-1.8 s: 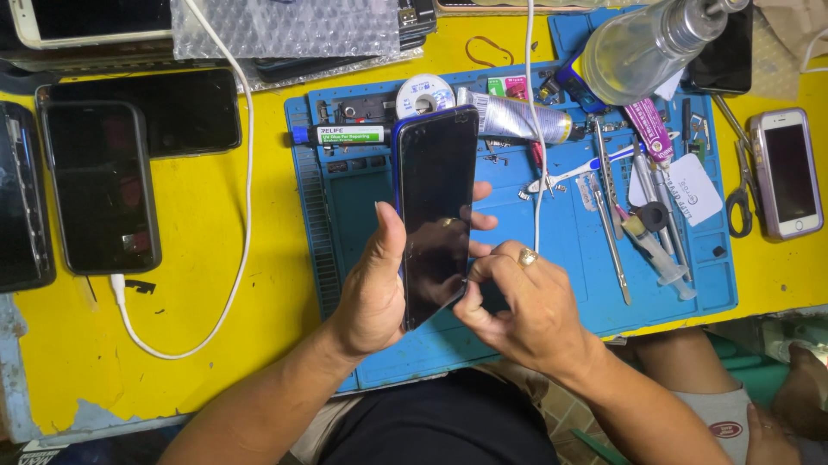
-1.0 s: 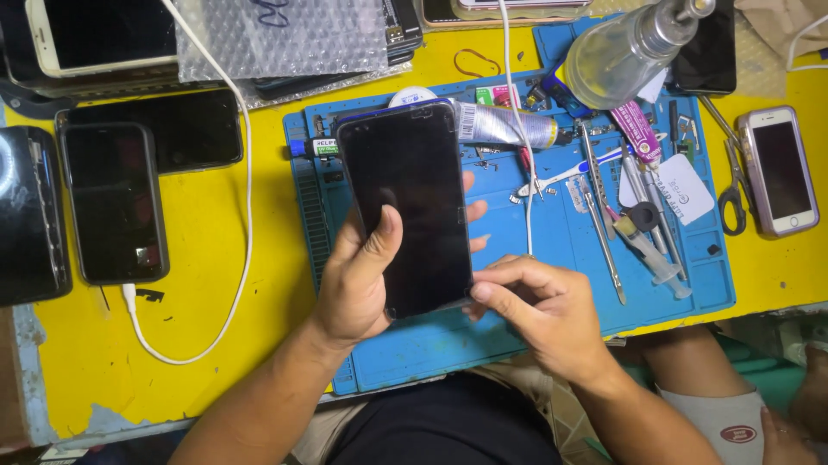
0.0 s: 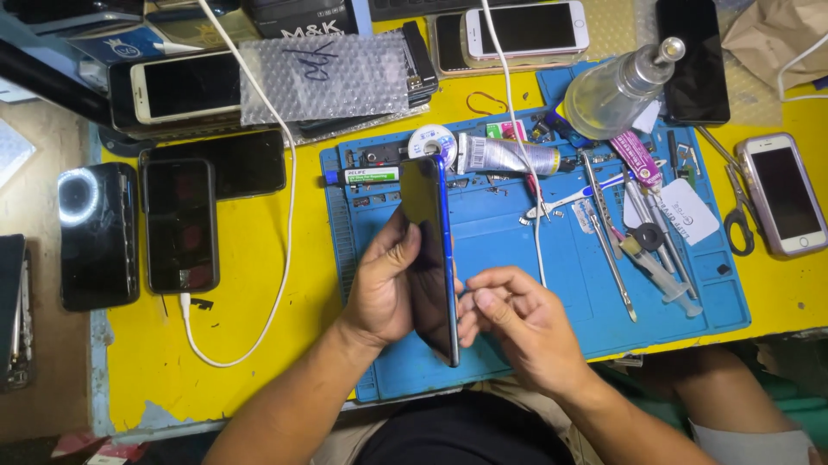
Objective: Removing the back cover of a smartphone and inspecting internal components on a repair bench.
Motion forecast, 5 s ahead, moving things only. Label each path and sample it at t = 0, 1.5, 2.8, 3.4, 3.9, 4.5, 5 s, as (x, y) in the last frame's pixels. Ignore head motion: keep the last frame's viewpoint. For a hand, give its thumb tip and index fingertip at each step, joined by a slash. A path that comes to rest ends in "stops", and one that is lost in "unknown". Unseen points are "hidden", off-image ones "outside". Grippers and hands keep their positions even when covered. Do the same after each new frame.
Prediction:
blue smartphone with black screen: (431, 256) (483, 254) (470, 271) (493, 290) (495, 289) (493, 280) (487, 278)
left hand: (417, 229)/(436, 205) (487, 289)/(495, 245) (456, 246)/(470, 209) (495, 281)/(503, 242) (501, 301)/(498, 233) (496, 302)/(498, 239) (490, 298)/(480, 236)
right hand: (483, 299)/(469, 287) (515, 255)/(524, 248) (519, 261)/(520, 266) (563, 251)/(558, 251) (550, 256)/(555, 244) (537, 246)/(543, 239) (526, 244)/(532, 230)

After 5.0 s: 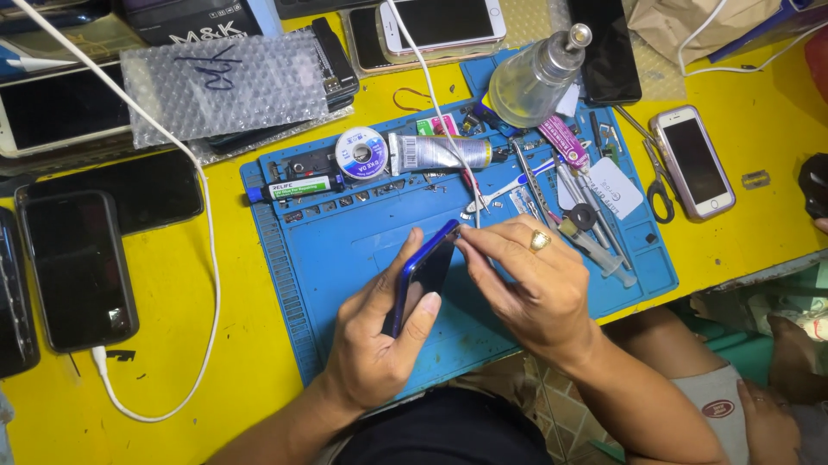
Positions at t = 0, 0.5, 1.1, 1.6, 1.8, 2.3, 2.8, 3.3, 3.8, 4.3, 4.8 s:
blue smartphone with black screen: (424, 282) (425, 292) (426, 317) (431, 334) (426, 316) (423, 313) (420, 313) (418, 315) (394, 328) (385, 327) (385, 327)
left hand: (432, 301)/(412, 239) (430, 306)/(418, 237) (422, 297)/(431, 228) (424, 313)/(446, 240) (424, 298)/(441, 226) (407, 256)/(448, 230) (411, 253)/(451, 234) (411, 255)/(459, 250) (426, 299)/(425, 288) (475, 393)/(481, 366) (438, 431)/(428, 426)
right hand: (459, 242)/(461, 227) (472, 235)/(482, 246) (497, 266)/(507, 204) (546, 201)/(541, 198) (561, 268)/(549, 287) (540, 255)/(500, 256) (533, 273)/(537, 292) (578, 307)/(547, 306) (549, 329)/(532, 339) (476, 375)/(467, 374) (450, 405)/(430, 385)

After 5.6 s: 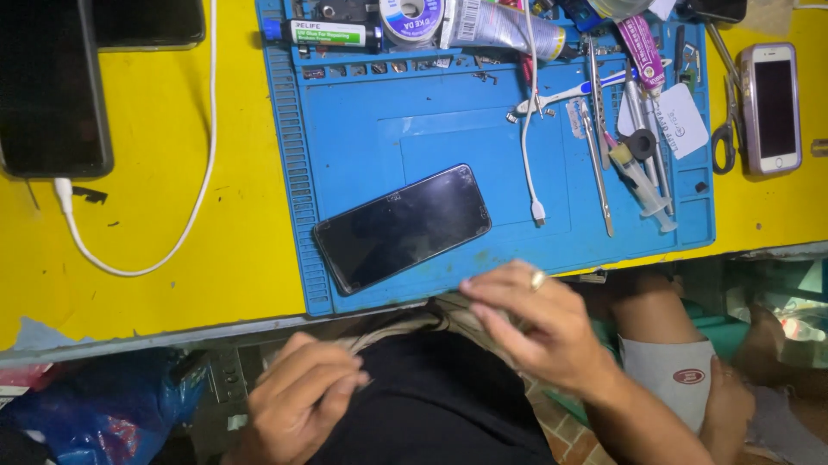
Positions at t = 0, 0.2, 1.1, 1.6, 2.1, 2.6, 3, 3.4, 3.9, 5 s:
blue smartphone with black screen: (401, 229) (401, 229) (401, 229) (401, 229) (407, 233) (410, 227) (406, 234) (419, 239) (395, 251) (413, 183)
left hand: (356, 371)/(361, 372) (268, 389)/(256, 391) (258, 362)/(251, 356) (312, 389)/(317, 358) (402, 273)/(368, 202) (405, 259)/(371, 200) (398, 265)/(382, 210) (400, 287)/(364, 194) (373, 296)/(372, 207) (403, 183)/(413, 105)
right hand: (475, 310)/(463, 290) (502, 234)/(500, 212) (488, 223)/(483, 205) (484, 221)/(478, 200) (489, 215)/(493, 207) (492, 209)/(503, 199) (488, 233)/(484, 200) (521, 229)/(510, 234) (532, 203)/(524, 230) (456, 175)/(454, 152)

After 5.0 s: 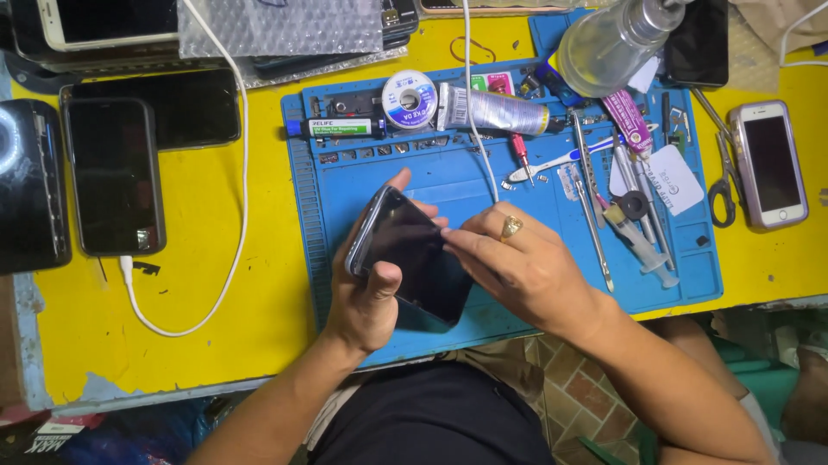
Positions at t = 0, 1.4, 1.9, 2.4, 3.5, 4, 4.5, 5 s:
blue smartphone with black screen: (413, 256) (407, 251) (395, 289) (396, 330) (407, 267) (415, 270) (431, 253) (427, 259)
left hand: (392, 276)/(410, 191) (434, 251)/(433, 213) (409, 296)/(418, 254) (416, 340)/(426, 305) (413, 236)/(398, 181) (458, 277)/(429, 191) (461, 295)/(433, 200) (464, 285)/(432, 192)
right hand: (451, 247)/(447, 230) (437, 238)/(449, 227) (461, 282)/(450, 243) (448, 288)/(445, 288) (535, 348)/(529, 367) (582, 337)/(592, 350) outside (599, 341)/(600, 347)

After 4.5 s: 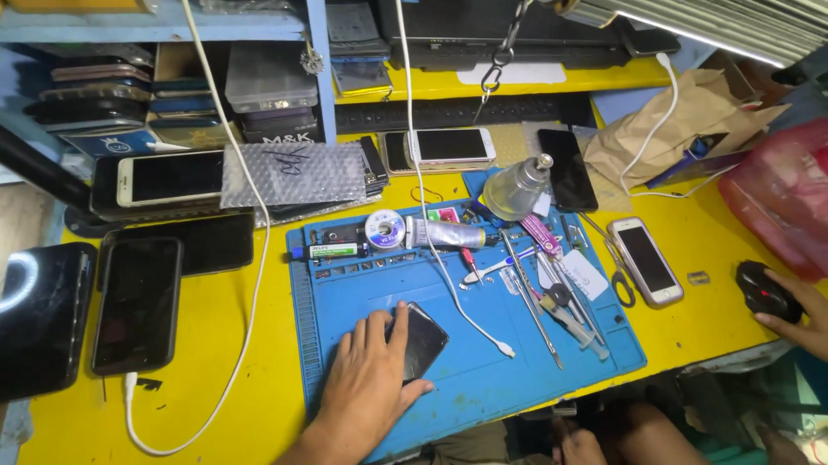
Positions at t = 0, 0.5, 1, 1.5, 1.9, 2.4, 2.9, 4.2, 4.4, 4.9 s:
blue smartphone with black screen: (404, 349) (401, 350) (402, 320) (396, 317) (393, 315) (393, 310) (389, 307) (372, 310) (367, 308) (379, 322)
left hand: (434, 385)/(402, 302) (434, 367)/(401, 294) (406, 336)/(396, 258) (404, 345)/(379, 258) (408, 352)/(376, 253) (409, 347)/(370, 251) (400, 345)/(368, 250) (373, 305)/(362, 262) (369, 299)/(358, 259) (369, 304)/(375, 269)
right hand: (755, 315)/(764, 266) (574, 437)/(577, 445) (501, 443)/(482, 413) (407, 376)/(403, 293) (410, 368)/(396, 290) (413, 361)/(408, 293) (408, 359)/(399, 290) (421, 364)/(400, 332) (416, 360)/(401, 333) (434, 362)/(412, 330)

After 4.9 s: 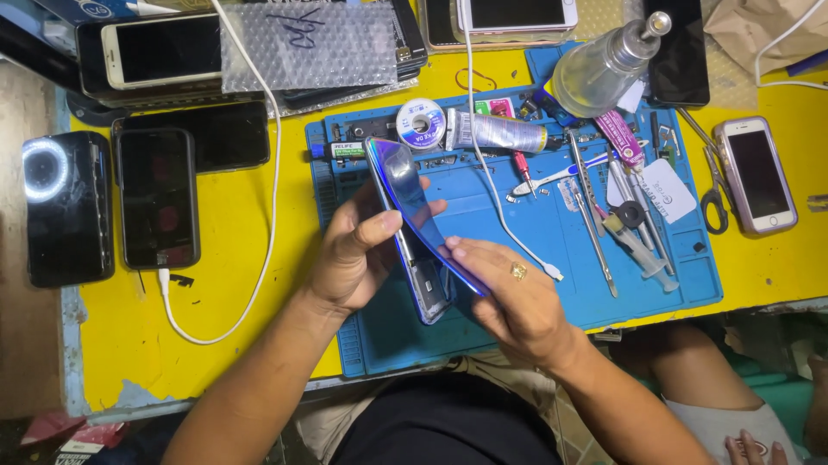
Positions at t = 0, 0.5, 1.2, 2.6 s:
blue smartphone with black screen: (411, 239) (417, 256) (426, 282) (440, 270)
iridescent blue phone back cover: (424, 220) (468, 239) (497, 296) (654, 214)
left hand: (400, 219)/(409, 176) (408, 230)/(431, 192) (447, 278)/(449, 181) (447, 312)/(475, 231)
right hand: (475, 295)/(450, 254) (525, 266)/(514, 252) (489, 283)/(475, 261) (591, 240)/(586, 266)

